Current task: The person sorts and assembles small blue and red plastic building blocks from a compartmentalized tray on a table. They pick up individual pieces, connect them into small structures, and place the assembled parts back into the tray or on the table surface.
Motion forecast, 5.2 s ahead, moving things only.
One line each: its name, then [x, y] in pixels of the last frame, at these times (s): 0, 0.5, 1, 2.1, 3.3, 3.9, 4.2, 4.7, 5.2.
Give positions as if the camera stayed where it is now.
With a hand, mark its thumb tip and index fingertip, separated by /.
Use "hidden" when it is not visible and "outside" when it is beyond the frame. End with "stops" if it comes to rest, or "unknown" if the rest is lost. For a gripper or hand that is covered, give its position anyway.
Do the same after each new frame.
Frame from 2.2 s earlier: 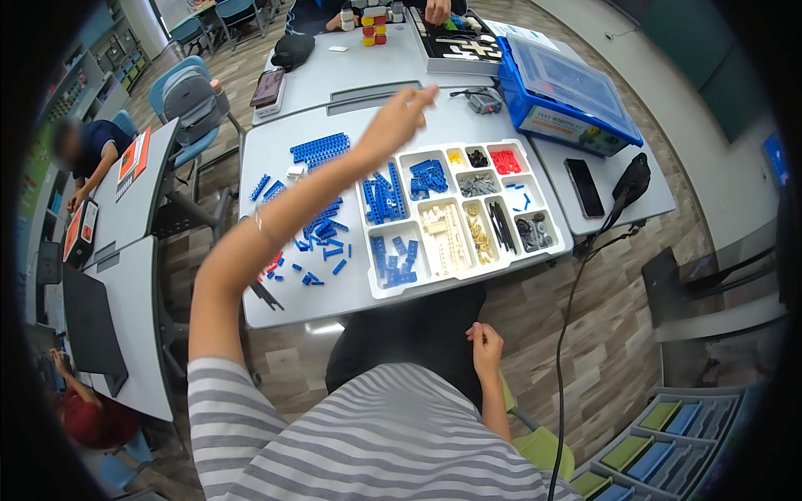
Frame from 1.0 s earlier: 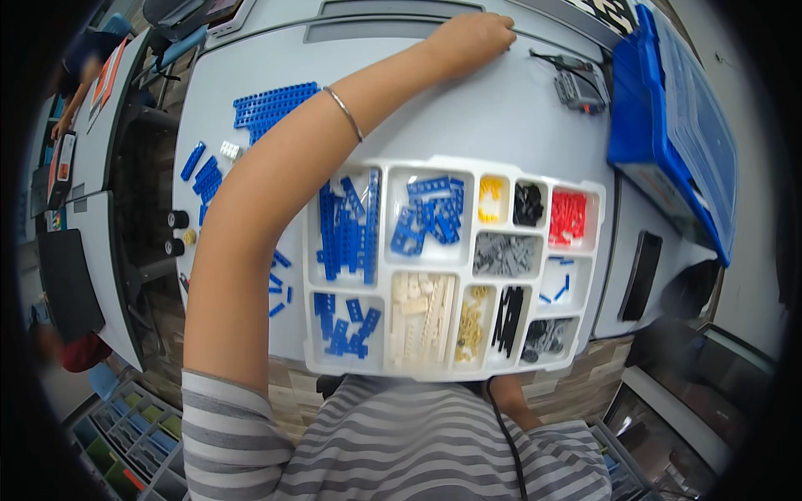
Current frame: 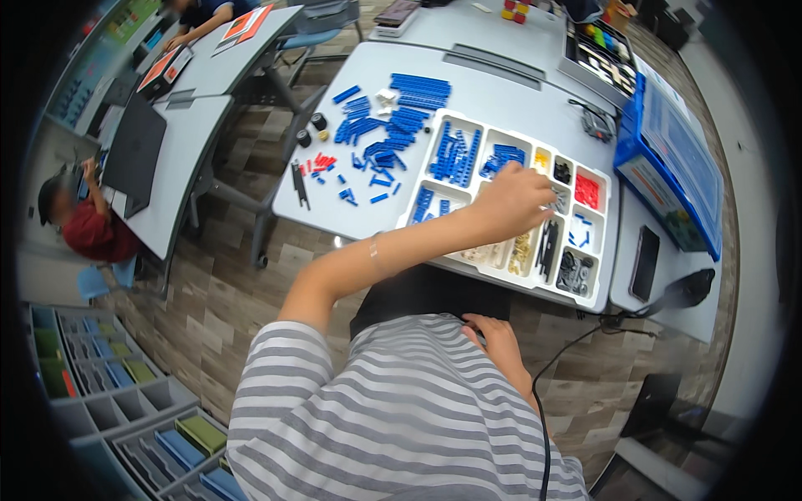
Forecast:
blue connector pin: hidden hidden hidden [397, 204] [462, 240] [572, 249] [556, 252] [562, 251] [639, 327]
blue connector pin: hidden hidden hidden hidden hidden hidden [363, 151] [325, 98] [482, 201]
left hand: [546, 216]/[548, 202] [365, 192]/[361, 182] [373, 181]/[369, 177] [374, 173]/[370, 166] [373, 175]/[371, 172] [369, 173]/[370, 167] [369, 171]/[367, 165] [327, 103]/[318, 101] [478, 206]/[469, 201]
right hand: [463, 331]/[465, 315] [401, 192]/[398, 181] [404, 190]/[403, 186] [386, 211]/[389, 204] [461, 242]/[465, 238] [576, 257]/[578, 258] [554, 255]/[557, 255] [562, 255]/[564, 255] [659, 322]/[632, 316]

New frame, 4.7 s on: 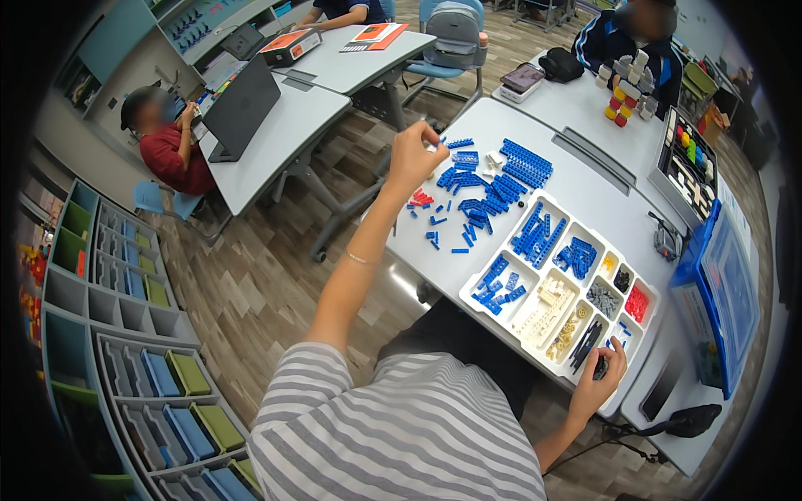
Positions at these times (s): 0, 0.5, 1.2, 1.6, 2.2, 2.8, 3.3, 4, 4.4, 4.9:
blue connector pin: [597, 351] [635, 434] outside [629, 489] [625, 468] [558, 339] [556, 354] [625, 349] hidden hidden
blue connector pin: [442, 142] [547, 285] [540, 301] [539, 305] [541, 314] [552, 337] [552, 352] [626, 351] hidden hidden
left hand: [443, 146]/[435, 141] [542, 288]/[536, 281] [535, 306]/[531, 298] [535, 311]/[531, 300] [534, 319]/[532, 311] [549, 344]/[551, 335] [546, 357]/[545, 350] [453, 246]/[452, 241] [428, 242]/[424, 222] [415, 232]/[416, 212]
right hand: [595, 355]/[597, 356] [652, 434]/[633, 423] outside outside [625, 453]/[620, 445] [558, 342]/[564, 336] [557, 355]/[557, 347] [625, 351]/[632, 343] [622, 352]/[628, 344] [602, 338]/[608, 332]

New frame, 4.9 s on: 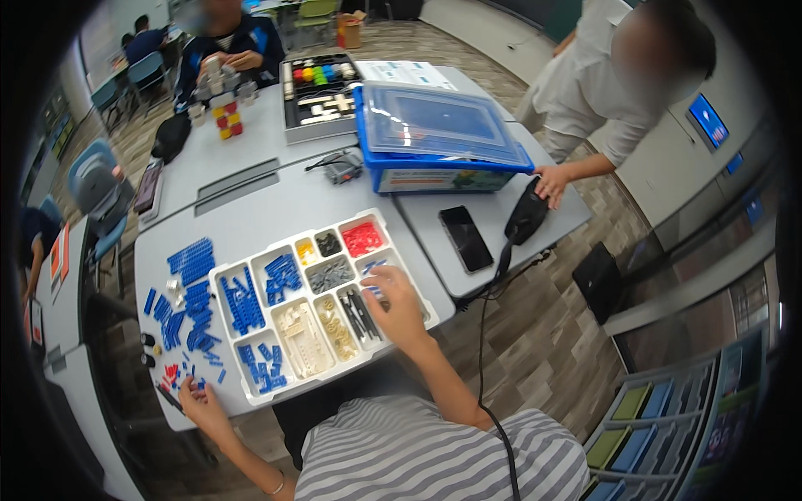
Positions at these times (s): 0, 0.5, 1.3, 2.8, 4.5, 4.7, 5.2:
bunch of blue connector pins: hidden hidden hidden [216, 347] [202, 374] [200, 369] [214, 371]
left hand: [203, 388]/[186, 376] [198, 381]/[185, 370] [211, 379]/[210, 365] [179, 359]/[179, 354] [175, 376]/[172, 377] [177, 373]/[173, 375] [174, 389]/[176, 393]
right hand: [367, 293]/[366, 283] [189, 387]/[163, 364] [158, 358]/[128, 315] [225, 345]/[220, 342] [209, 374]/[205, 371] [205, 368]/[200, 363] [221, 372]/[217, 369]

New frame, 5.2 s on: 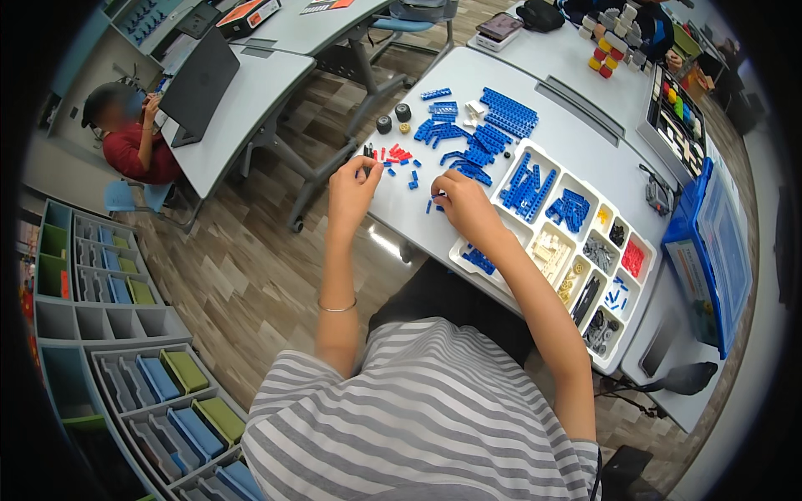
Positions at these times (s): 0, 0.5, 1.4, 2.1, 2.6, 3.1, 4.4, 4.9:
bunch of blue connector pins: [437, 197] [419, 213] [523, 317] [624, 296] [616, 295] stops
left hand: [381, 167]/[375, 170] [380, 170]/[373, 176] [538, 285]/[537, 320] [610, 300]/[618, 296] [566, 296]/[567, 281] [436, 308]/[440, 314] [392, 153]/[393, 143] [399, 143]/[399, 137]
right hand: [437, 203]/[436, 197] [425, 218]/[423, 215] [527, 326]/[532, 315] [604, 348]/[606, 343] [474, 314]/[468, 310] [477, 256]/[484, 255] [463, 298]/[473, 286] [464, 298]/[473, 285]

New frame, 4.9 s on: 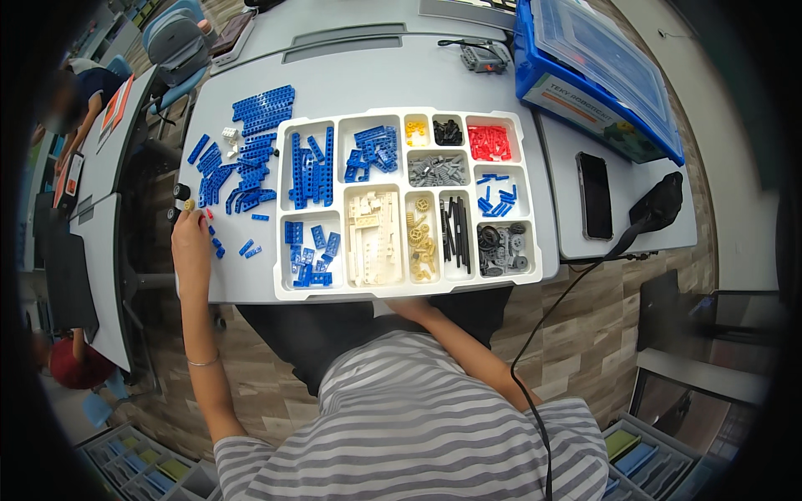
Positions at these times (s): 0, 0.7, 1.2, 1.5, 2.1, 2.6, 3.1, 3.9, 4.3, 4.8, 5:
bunch of red pins: [207, 217] [195, 220] [197, 215] [372, 134] [485, 146] hidden hidden hidden hidden hidden hidden
few red pins: hidden hidden hidden [190, 243] [190, 243] [190, 243] [197, 236] [204, 229] stops
left hand: [202, 217]/[199, 211] [203, 220]/[199, 217] [205, 218]/[197, 219] [375, 145]/[356, 141] [447, 155]/[450, 140] [196, 247]/[187, 238] [200, 238]/[194, 230] [202, 237]/[200, 223] [205, 231]/[205, 219] stops
right hand: [376, 287]/[377, 269] [385, 283]/[386, 265] [381, 280]/[381, 262] [377, 279]/[377, 260] [388, 281]/[388, 261] [390, 283]/[390, 267] [391, 284]/[390, 268] [389, 284]/[387, 267] [390, 284]/[387, 268] [353, 378]/[352, 369] [234, 243]/[234, 238]

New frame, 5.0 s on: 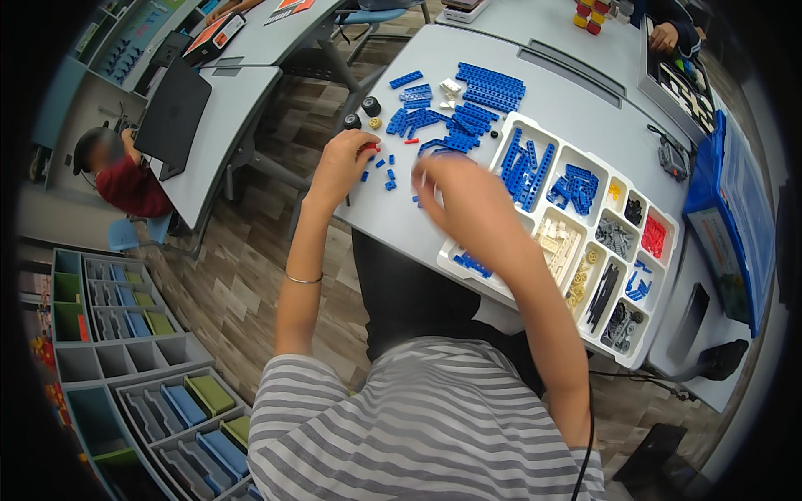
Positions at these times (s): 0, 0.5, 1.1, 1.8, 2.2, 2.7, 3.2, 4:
white compartment tray: [568, 233] [568, 233] [568, 233] [568, 233] [576, 238] [594, 248] [581, 237] [568, 235]
few red pins: [375, 148] [372, 150] [384, 134] [664, 232] [657, 240] hidden hidden hidden
single red pin: [411, 142] [408, 144] [394, 139] [664, 238] hidden hidden hidden hidden
small round black piece: [494, 134] [494, 134] [494, 134] [494, 134] [497, 127] [501, 118] [504, 110] [614, 326]
left hand: [374, 150]/[376, 143] [376, 155]/[377, 142] [389, 140]/[392, 121] [661, 242]/[660, 236] [536, 122]/[548, 110] [495, 128]/[494, 122] [497, 115]/[501, 107] [605, 333]/[616, 325]
right hand: [423, 188]/[422, 183] [412, 141]/[413, 139] [404, 152]/[397, 147] [661, 241]/[665, 237] [670, 253]/[669, 235] [677, 258]/[674, 252] [667, 253]/[666, 245] [668, 256]/[663, 248]

